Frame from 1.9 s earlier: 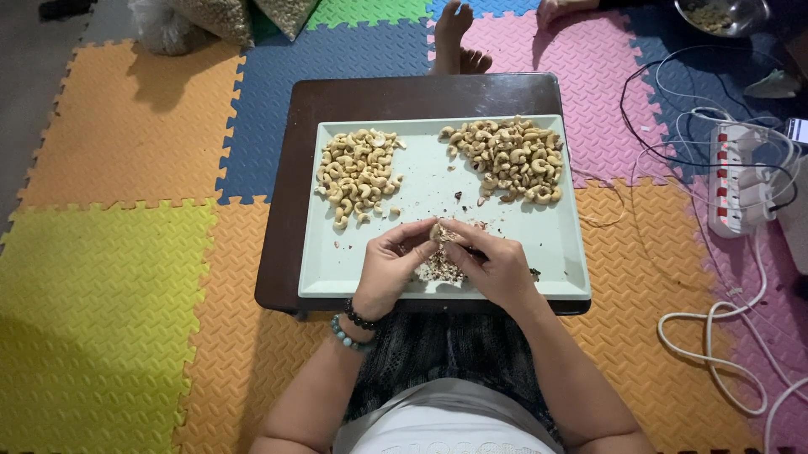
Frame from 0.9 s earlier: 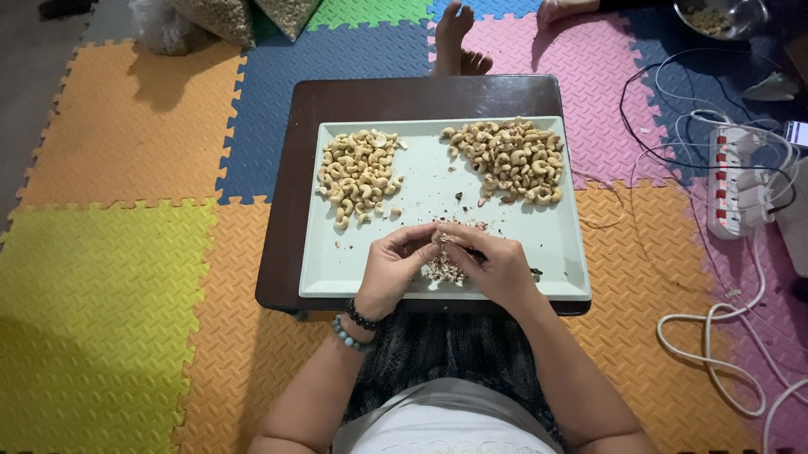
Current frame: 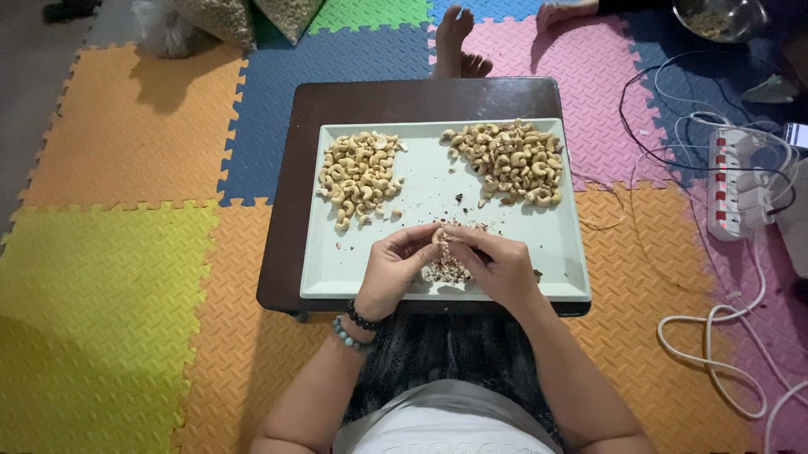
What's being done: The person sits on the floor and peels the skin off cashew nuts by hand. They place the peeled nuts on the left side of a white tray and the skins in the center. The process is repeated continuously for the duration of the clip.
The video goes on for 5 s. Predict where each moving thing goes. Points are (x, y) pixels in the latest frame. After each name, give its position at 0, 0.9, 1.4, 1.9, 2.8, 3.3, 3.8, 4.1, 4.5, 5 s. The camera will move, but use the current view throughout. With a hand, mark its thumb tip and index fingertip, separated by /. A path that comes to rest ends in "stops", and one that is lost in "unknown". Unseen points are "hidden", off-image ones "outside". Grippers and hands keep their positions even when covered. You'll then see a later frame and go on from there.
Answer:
small black-handled knife: (482, 256) (477, 258) (477, 258) (475, 265) (498, 244) (487, 249) stops
cashew nut: hidden hidden hidden hidden (448, 203) (444, 223) stops
left hand: (446, 245)/(440, 223) (444, 248)/(438, 224) (445, 243)/(439, 224) (401, 170)/(410, 157) (446, 209)/(448, 197) (442, 223)/(444, 215) (448, 226)/(449, 214) (446, 223)/(449, 212) (441, 220)/(444, 210) (448, 223)/(451, 214)
right hand: (449, 243)/(441, 224) (447, 244)/(438, 228) (444, 243)/(433, 232) (436, 256)/(430, 254) (472, 222)/(465, 214) (458, 230)/(451, 222) stops

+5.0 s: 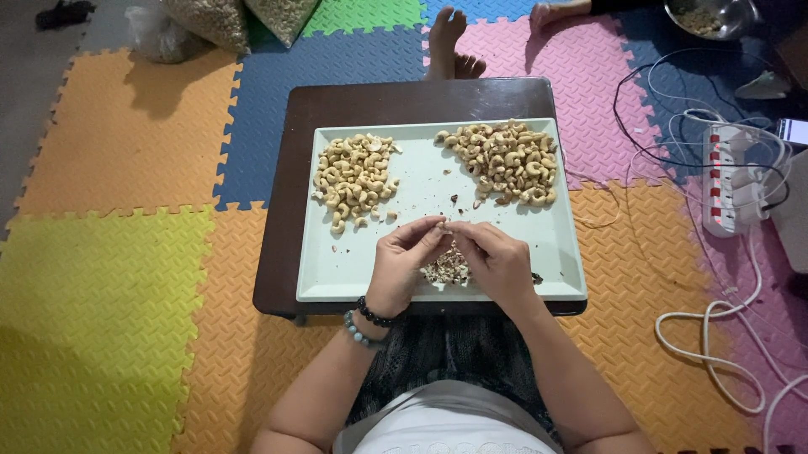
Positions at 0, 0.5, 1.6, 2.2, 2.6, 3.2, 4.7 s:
left hand: (444, 227)/(446, 218) (434, 224)/(436, 216) (442, 240)/(436, 220) (440, 235)/(433, 214) (445, 237)/(434, 217) (447, 235)/(441, 220) (443, 214)/(446, 199)

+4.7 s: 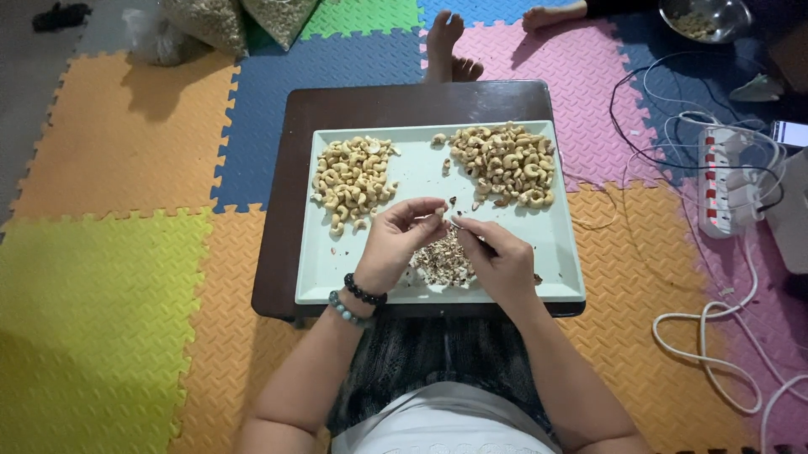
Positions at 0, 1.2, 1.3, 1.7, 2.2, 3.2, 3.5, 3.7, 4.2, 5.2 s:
cashew nut: (441, 213) (440, 225) (438, 225) (441, 227) (444, 224) (436, 230) stops
left hand: (439, 216)/(442, 201) (436, 226)/(439, 212) (437, 228)/(437, 214) (435, 228)/(439, 224) (440, 228)/(443, 222) (441, 239)/(439, 221) (440, 241)/(439, 225) (442, 242)/(440, 225) (436, 239)/(435, 224) (445, 238)/(442, 224)
right hand: (460, 229)/(454, 218) (453, 231)/(447, 225) (460, 225)/(455, 220) (455, 231)/(449, 225) (457, 230)/(453, 217) (443, 238)/(437, 223) (444, 237)/(436, 228) (446, 235)/(437, 228) (444, 240)/(436, 228) (452, 232)/(443, 221)

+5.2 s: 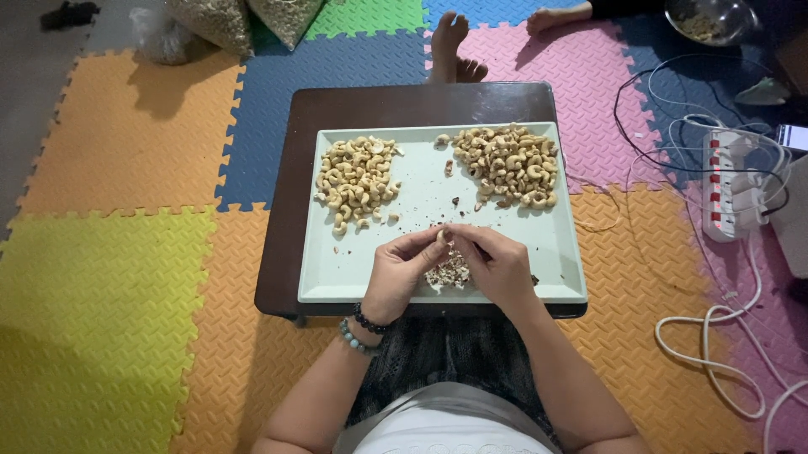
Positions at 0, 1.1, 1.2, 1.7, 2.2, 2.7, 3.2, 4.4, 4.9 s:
cashew nut: (442, 236) (439, 231) (440, 231) (439, 233) (441, 234) (424, 229) hidden hidden hidden
cashew nut: (448, 166) (448, 166) (448, 166) (448, 166) (448, 166) (448, 166) hidden (453, 238) (449, 241)
left hand: (448, 240)/(446, 226) (440, 235)/(443, 221) (439, 236)/(443, 223) (448, 237)/(444, 224) (452, 243)/(441, 225) (429, 236)/(420, 217) (450, 171)/(452, 163) (444, 245)/(453, 234) (446, 243)/(448, 237)
right hand: (455, 234)/(446, 224) (451, 239)/(446, 221) (450, 237)/(443, 221) (453, 240)/(441, 228) (461, 231)/(449, 217) (454, 242)/(441, 227) (459, 234)/(454, 212) (453, 246)/(479, 187) (452, 241)/(473, 195)

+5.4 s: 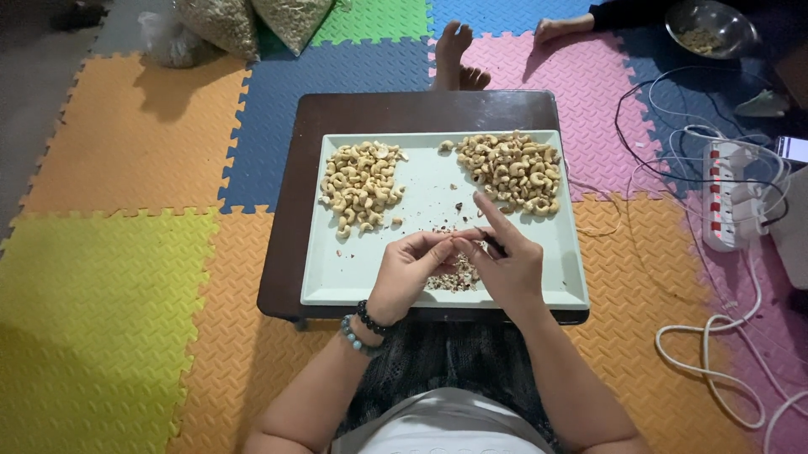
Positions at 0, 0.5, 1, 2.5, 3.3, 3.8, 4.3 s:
small black-handled knife: (497, 246) (500, 236) (519, 232) (488, 253) (487, 256) (491, 253) (477, 256)
cashew nut: (446, 145) (446, 145) (446, 145) (442, 233) (439, 231) stops
left hand: (450, 241)/(456, 238) (441, 234)/(453, 242) (464, 224)/(468, 212) (441, 238)/(440, 226) (440, 239)/(437, 235) (434, 237)/(438, 225) (431, 231)/(431, 230)
right hand: (458, 239)/(479, 194) (463, 235)/(483, 185) (489, 228)/(509, 186) (455, 240)/(447, 222) (452, 242)/(442, 231) (462, 235)/(455, 219) (450, 240)/(446, 220)

